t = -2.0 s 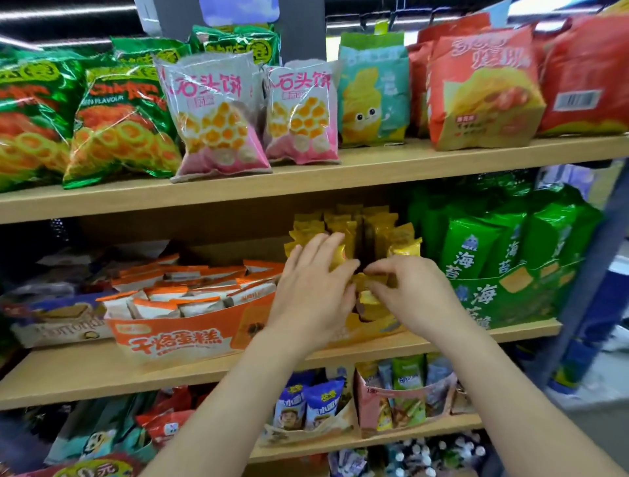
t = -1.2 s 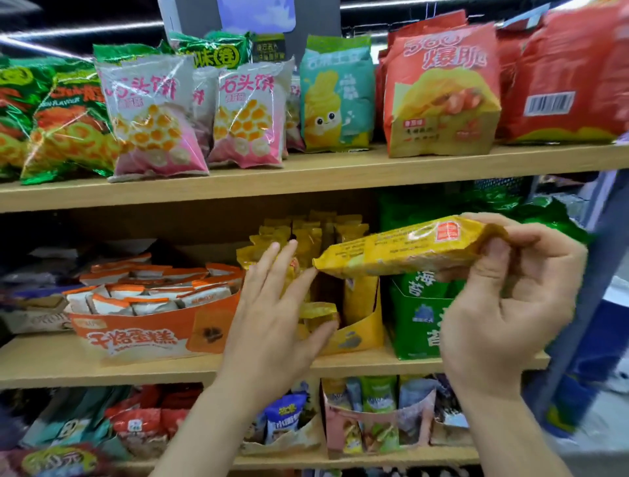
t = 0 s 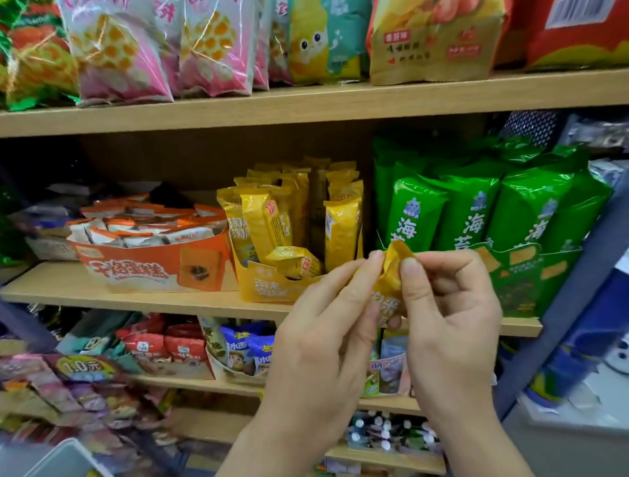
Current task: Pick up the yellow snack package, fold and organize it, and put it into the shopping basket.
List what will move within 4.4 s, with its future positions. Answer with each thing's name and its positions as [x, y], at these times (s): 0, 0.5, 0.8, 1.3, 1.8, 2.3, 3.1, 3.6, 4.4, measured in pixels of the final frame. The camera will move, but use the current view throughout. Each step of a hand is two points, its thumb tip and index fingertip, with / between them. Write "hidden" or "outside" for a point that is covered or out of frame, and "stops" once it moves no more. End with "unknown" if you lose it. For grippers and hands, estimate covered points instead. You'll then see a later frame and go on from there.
yellow snack package: [389, 283] [358, 333] [359, 339] [353, 348] [366, 357] [391, 371] [361, 376] [364, 378] [374, 347]
left hand: [376, 300]/[374, 240] [356, 287]/[362, 282] [355, 294]/[361, 288] [349, 284]/[353, 291] [352, 297]/[353, 254] [350, 294]/[364, 277] [357, 310]/[361, 301] [361, 315]/[357, 285] [380, 332]/[377, 276]
right hand: [407, 256]/[412, 263] [367, 290]/[371, 291] [390, 296]/[376, 301] [377, 308]/[370, 313] [364, 362]/[366, 319] [356, 328]/[368, 306] [369, 303]/[366, 302] [380, 292]/[372, 283] [381, 278]/[381, 243]

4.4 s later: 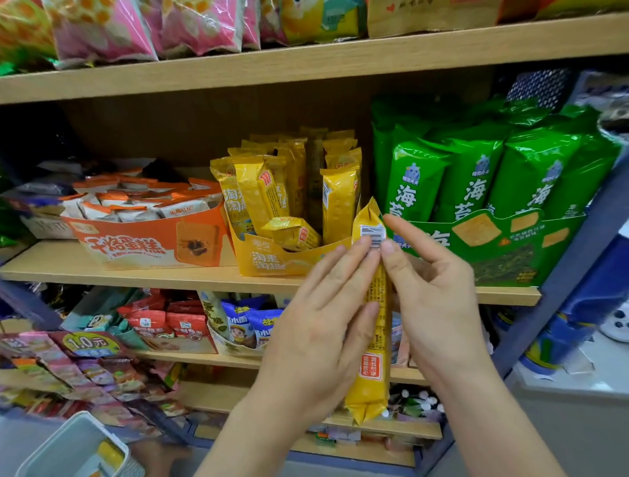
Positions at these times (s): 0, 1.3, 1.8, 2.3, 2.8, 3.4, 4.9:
yellow snack package: [371, 313] [346, 297] [353, 334] [342, 334] [341, 342] [360, 227] [296, 222]
left hand: [377, 297]/[375, 242] [314, 262]/[321, 259] [308, 282]/[325, 270] [339, 292]/[345, 278] [329, 278]/[332, 261] [300, 205]/[295, 164] [266, 198]/[282, 190]
right hand: [379, 244]/[379, 209] [333, 335]/[319, 256] [353, 309]/[309, 280] [334, 310]/[329, 273] [332, 307]/[317, 272] [361, 194]/[364, 180] [260, 232]/[292, 188]

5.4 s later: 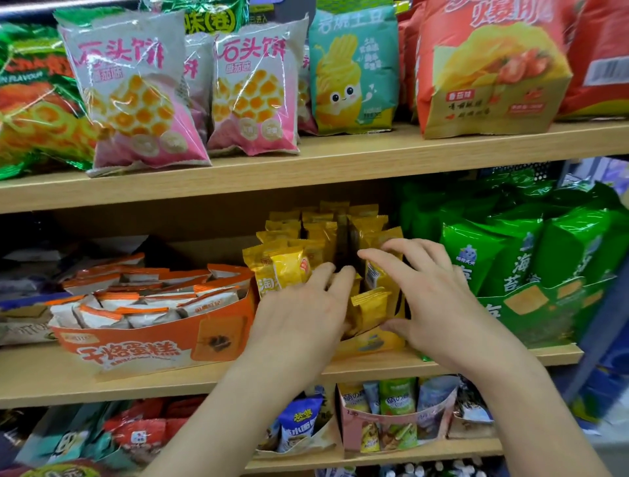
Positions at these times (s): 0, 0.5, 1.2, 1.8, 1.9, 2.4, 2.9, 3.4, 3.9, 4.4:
yellow snack package: [370, 309] [354, 313] stops
yellow snack package: [261, 272] [261, 272] [261, 272] [264, 275] [266, 278] [191, 253] [229, 372] [201, 434] outside outside
left hand: [357, 302]/[362, 239] [367, 336]/[349, 299] [346, 303]/[342, 259] [272, 265]/[265, 255] [266, 259]/[262, 252] [149, 246]/[111, 223] [152, 323]/[179, 307] [125, 376]/[157, 364] [95, 410]/[108, 403] [122, 420]/[127, 399]
right hand: [376, 318]/[355, 239] [328, 274]/[322, 258] [360, 261]/[345, 258] [301, 324]/[281, 272] [305, 320]/[285, 271] [297, 294]/[297, 265] [188, 390]/[200, 313] [156, 455]/[178, 370] outside/[114, 412] [114, 463]/[145, 387]

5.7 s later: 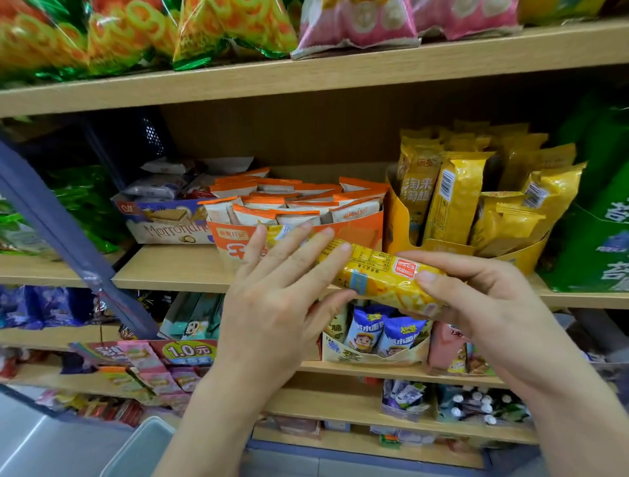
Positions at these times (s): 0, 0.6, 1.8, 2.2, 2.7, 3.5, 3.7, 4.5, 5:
yellow snack package: [359, 270] [342, 274] [390, 280] [373, 310] [382, 328] [404, 326] [406, 327] [391, 330] [408, 293]
left hand: [347, 286]/[341, 242] [370, 295]/[384, 259] [380, 274]/[387, 264] [358, 270]/[365, 259] [365, 274]/[360, 261] [369, 268]/[372, 243] [371, 265]/[372, 241] [400, 273]/[395, 233] [422, 305]/[401, 252]
right hand: [423, 280]/[396, 252] [401, 266]/[370, 257] [372, 287]/[388, 278] [372, 310]/[363, 262] [375, 307]/[356, 270] [374, 317]/[362, 254] [368, 314]/[371, 250] [400, 291]/[412, 227] [404, 272]/[448, 204]

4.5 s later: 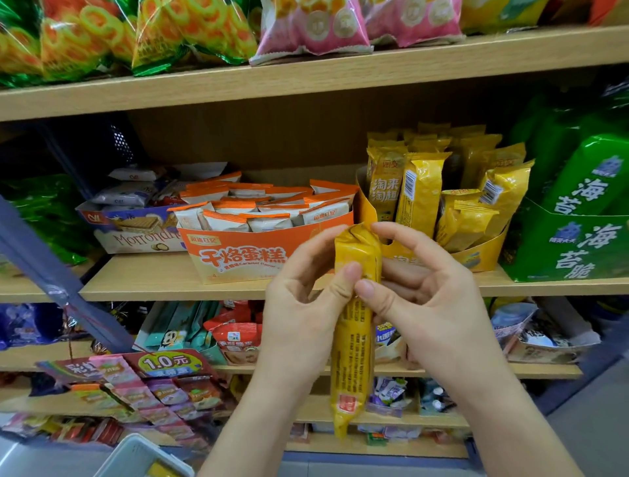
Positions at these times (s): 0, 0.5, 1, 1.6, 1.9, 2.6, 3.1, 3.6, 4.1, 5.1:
yellow snack package: [354, 327] [374, 293] [402, 249] [417, 248] [432, 291] [540, 86] [450, 135] [425, 172] [427, 193] [512, 199]
left hand: [360, 271]/[356, 232] [384, 301]/[364, 251] [396, 318]/[373, 261] [393, 330]/[375, 274] [362, 341]/[381, 308] [399, 208]/[389, 162] [384, 202]/[380, 193] [413, 196]/[401, 164] [428, 194]/[428, 157] [442, 226]/[459, 184]
right hand: [361, 288]/[370, 226] [365, 269]/[403, 203] [374, 282]/[413, 207] [391, 266]/[435, 196] [454, 264]/[493, 163] [511, 104]/[598, 16] [425, 136]/[448, 71] [415, 161]/[409, 115] [438, 198]/[440, 126] [481, 222]/[465, 183]

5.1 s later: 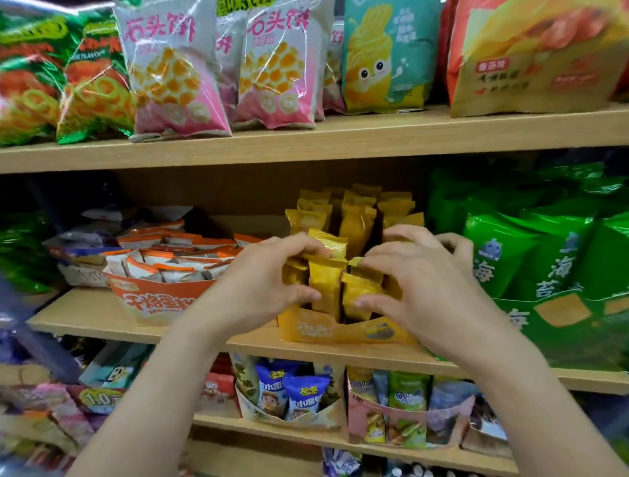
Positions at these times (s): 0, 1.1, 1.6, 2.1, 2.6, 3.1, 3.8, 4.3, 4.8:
yellow snack package: hidden [359, 201] [376, 281] [383, 353] [403, 331] [381, 379] [384, 380] [397, 389] [434, 408]
left hand: [321, 295]/[334, 255] [324, 272]/[330, 254] [262, 283]/[302, 287] [356, 428]/[340, 347] [405, 337]/[393, 288] [379, 330]/[375, 299] [374, 351]/[376, 321] [363, 340]/[363, 321] [361, 389]/[360, 385]
right hand: [344, 298]/[347, 253] [403, 168]/[402, 169] [474, 271]/[487, 273] [452, 295]/[452, 306] [419, 316]/[420, 319] [385, 364]/[364, 309] [383, 384]/[360, 328] [380, 388]/[381, 363] [379, 417]/[358, 377]

